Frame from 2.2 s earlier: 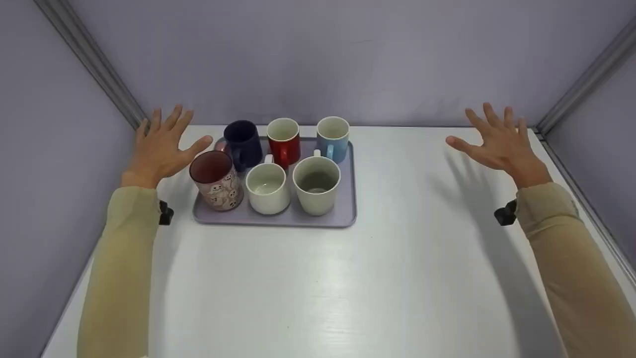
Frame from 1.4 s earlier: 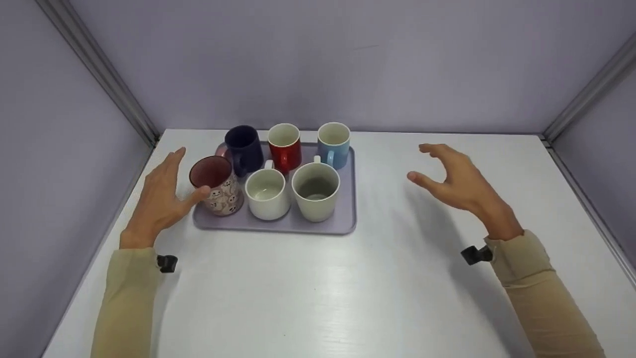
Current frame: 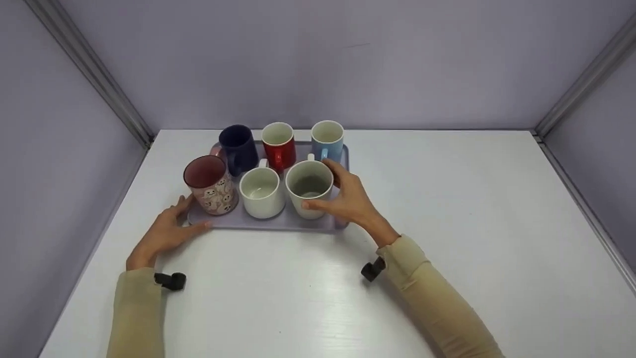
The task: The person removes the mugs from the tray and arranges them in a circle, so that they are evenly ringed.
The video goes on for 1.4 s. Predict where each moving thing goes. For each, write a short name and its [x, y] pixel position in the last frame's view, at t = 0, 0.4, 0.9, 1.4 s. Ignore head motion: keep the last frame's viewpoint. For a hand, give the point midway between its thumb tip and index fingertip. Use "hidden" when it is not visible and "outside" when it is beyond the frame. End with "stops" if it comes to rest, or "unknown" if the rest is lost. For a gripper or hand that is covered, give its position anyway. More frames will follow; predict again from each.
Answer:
tall white mug: [310, 188] [310, 188] [308, 186] [327, 168]
right hand: [314, 180] [309, 185] [308, 183] [323, 168]

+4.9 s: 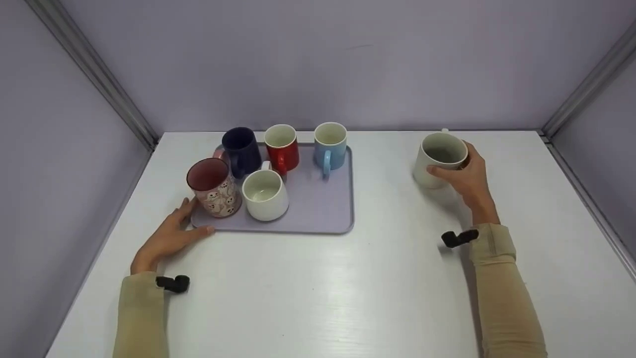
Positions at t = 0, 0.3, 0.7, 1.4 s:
right hand: [439, 154] [440, 155] [451, 138] [341, 150]

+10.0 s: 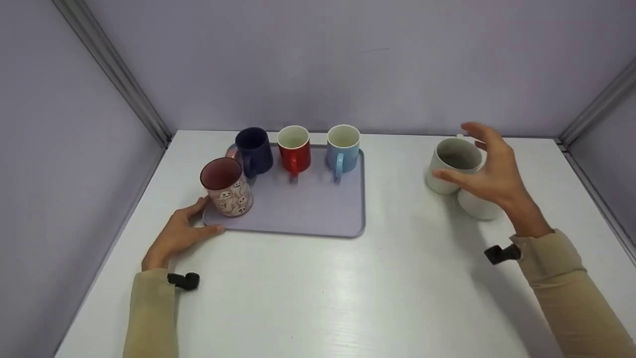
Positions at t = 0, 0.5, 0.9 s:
right hand: [448, 150] [363, 135] [315, 137]

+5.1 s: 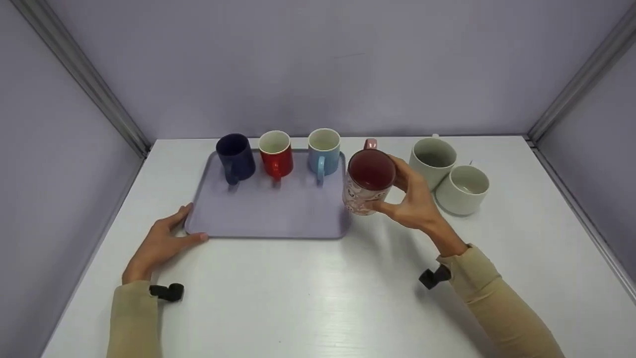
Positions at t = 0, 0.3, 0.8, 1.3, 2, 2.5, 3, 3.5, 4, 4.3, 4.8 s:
pink patterned mug: hidden [381, 191] [393, 201] [400, 196] [401, 195] [402, 193] [403, 188] stops

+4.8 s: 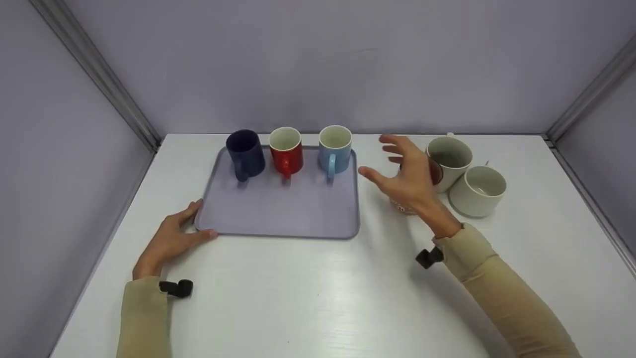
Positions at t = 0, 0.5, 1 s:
right hand: [371, 153] [333, 167] [322, 167]

